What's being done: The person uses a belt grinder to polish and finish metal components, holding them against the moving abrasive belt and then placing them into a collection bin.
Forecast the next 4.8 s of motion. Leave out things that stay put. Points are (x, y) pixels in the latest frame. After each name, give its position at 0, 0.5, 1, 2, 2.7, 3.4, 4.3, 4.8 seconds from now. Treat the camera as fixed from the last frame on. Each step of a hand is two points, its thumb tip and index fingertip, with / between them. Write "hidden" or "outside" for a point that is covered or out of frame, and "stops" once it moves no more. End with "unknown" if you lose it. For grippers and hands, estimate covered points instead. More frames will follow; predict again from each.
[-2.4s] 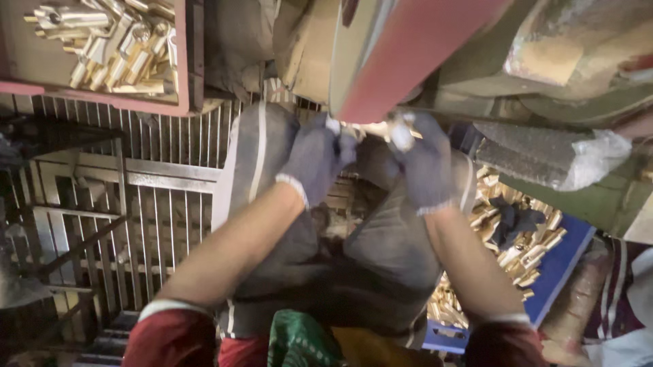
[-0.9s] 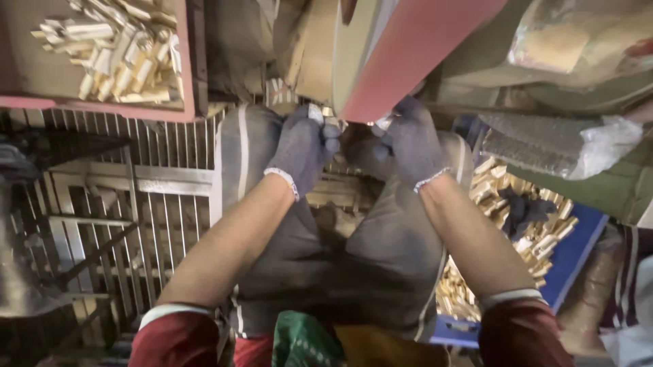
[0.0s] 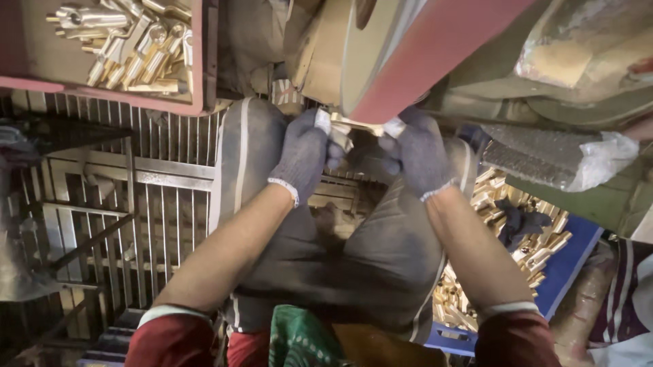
brass metal component: (361, 125) (391, 165) (362, 131) (366, 319) (366, 217) (348, 137) (363, 187) (350, 145)
left hand: (326, 119)/(340, 121) (344, 142)/(358, 146) (327, 141)/(343, 126) (353, 284)/(380, 265) (362, 213)/(378, 201) (340, 114)/(350, 122) (347, 185)/(367, 160) (347, 125)/(354, 140)
right hand: (386, 115)/(380, 114) (403, 178)/(413, 151) (387, 120)/(378, 121) outside/(383, 317) (355, 229)/(350, 209) (336, 136)/(327, 141) (357, 192)/(344, 173) (334, 168)/(326, 165)

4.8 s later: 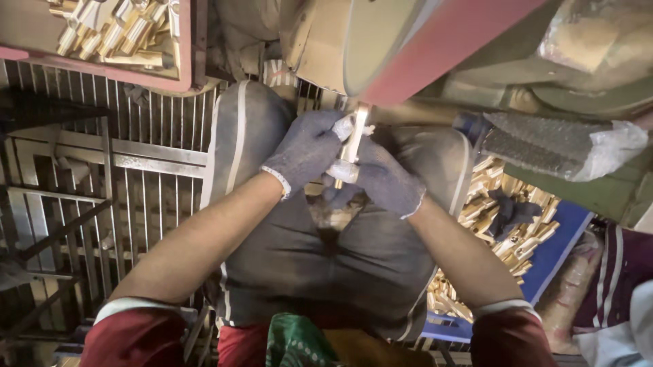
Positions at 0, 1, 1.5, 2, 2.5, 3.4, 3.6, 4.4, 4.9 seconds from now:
brass metal component: (352, 145) (303, 228) hidden hidden hidden hidden hidden hidden hidden
brass metal component: hidden hidden hidden hidden hidden (425, 269) (373, 258) (373, 134) (362, 113)
left hand: (350, 124)/(357, 139) (315, 233)/(309, 193) (92, 2)/outside (248, 187)/(242, 159) (271, 192)/(278, 181) (402, 272)/(401, 233) (373, 264)/(365, 217) (365, 130)/(364, 101) (356, 86)/(344, 88)
right hand: (336, 168)/(327, 164) (285, 253)/(286, 225) (274, 196)/(282, 198) (272, 203)/(277, 207) (483, 267)/(495, 262) (446, 298)/(413, 281) (389, 278)/(368, 267) (380, 160)/(376, 142) (367, 135)/(353, 147)

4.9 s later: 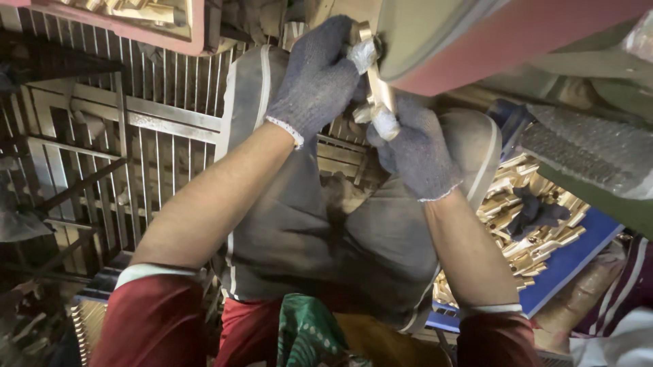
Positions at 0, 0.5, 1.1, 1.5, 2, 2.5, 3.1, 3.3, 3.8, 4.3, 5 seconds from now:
brass metal component: (375, 80) (378, 81) (380, 246) (385, 337) (392, 272) (392, 78) (388, 80) (385, 86) (380, 288) (426, 279) (400, 97)
left hand: (372, 46)/(358, 47) (377, 50)/(357, 40) (374, 231)/(390, 194) (370, 341)/(410, 303) (386, 279)/(412, 230) (387, 44)/(370, 36) (381, 43)/(369, 19) (381, 40)/(370, 18) (378, 290)/(407, 251) (387, 278)/(394, 244) (365, 82)/(375, 83)
right hand: (378, 107)/(361, 120) (378, 116)/(370, 109) (358, 296)/(353, 275) outside/(391, 327) (376, 303)/(390, 269) (409, 113)/(386, 106) (387, 113)/(381, 103) (389, 110)/(375, 116) (341, 315)/(350, 291) (439, 302)/(472, 260) (433, 88)/(438, 80)

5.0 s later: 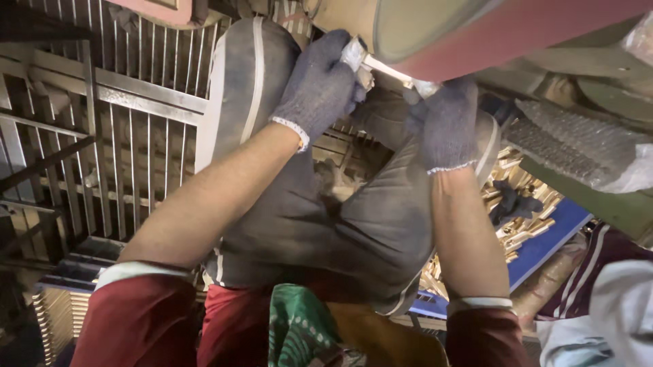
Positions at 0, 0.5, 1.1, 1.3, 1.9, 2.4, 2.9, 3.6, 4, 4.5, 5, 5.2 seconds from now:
brass metal component: (392, 73) (389, 71) (401, 70) (406, 69) (407, 71) (409, 74) (418, 85) (417, 72) (404, 80) (409, 68) (412, 223) (400, 301)
left hand: (356, 54)/(366, 57) (351, 47)/(362, 52) (349, 50)/(371, 41) (357, 25)/(368, 33) (361, 56)/(374, 39) (373, 55)/(384, 49) (369, 65)/(381, 55) (361, 67)/(376, 46) (345, 77)/(358, 56) (353, 62)/(369, 39) (392, 179)/(402, 174) (417, 262)/(426, 248)
right hand: (428, 65)/(433, 58) (420, 61)/(426, 49) (425, 77)/(437, 55) (424, 59)/(428, 40) (441, 77)/(437, 73) (442, 71)/(445, 64) (457, 88)/(453, 78) (441, 80)/(455, 60) (443, 84)/(445, 59) (445, 61)/(439, 51) (409, 254)/(418, 211) (364, 357)/(370, 301)

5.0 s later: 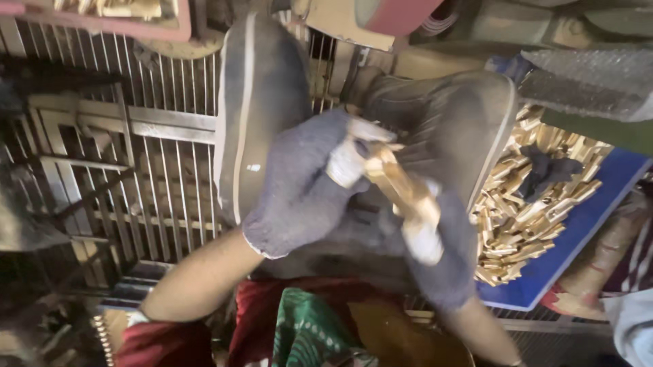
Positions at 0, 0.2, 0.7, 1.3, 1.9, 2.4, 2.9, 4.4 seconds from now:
brass metal component: (400, 188) (398, 265) (379, 313) (383, 199) (362, 68) (357, 71) (370, 210) (359, 66)
left hand: (360, 138)/(372, 134) (398, 216)/(411, 205) (377, 277)/(398, 243) (381, 185)/(404, 171) (360, 40)/(378, 44) (339, 46)/(355, 47) (358, 204)/(378, 173) (344, 48)/(356, 61)
right hand: (408, 224)/(414, 181) (373, 331)/(376, 276) (345, 365)/(392, 307) (369, 219)/(372, 181) (342, 98)/(335, 84) (345, 55)/(334, 61) (344, 247)/(338, 221) (350, 74)/(342, 79)

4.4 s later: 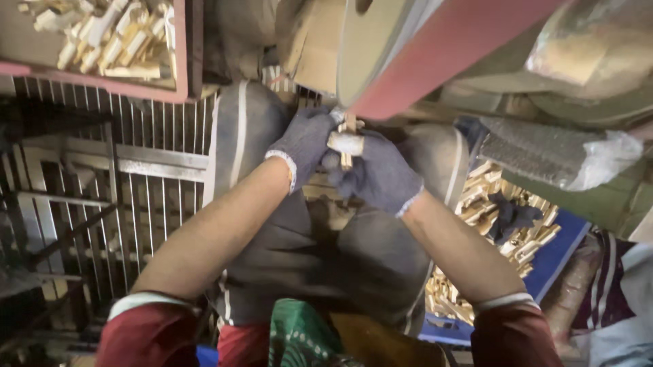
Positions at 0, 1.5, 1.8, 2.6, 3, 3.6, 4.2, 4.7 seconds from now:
brass metal component: hidden hidden hidden hidden hidden (462, 302) (377, 223) (374, 130)
left hand: (335, 120)/(345, 130) (123, 14)/outside (115, 5)/outside (297, 184)/(295, 176) (308, 181)/(291, 176) (374, 230)/(382, 216) (371, 223)/(371, 190) (369, 114)/(363, 92)
right hand: (342, 142)/(334, 144) (292, 201)/(299, 202) (291, 205)/(298, 211) (487, 258)/(492, 241) (455, 321)/(475, 306) (479, 301)/(443, 281) (388, 248)/(371, 223) (379, 155)/(369, 146)

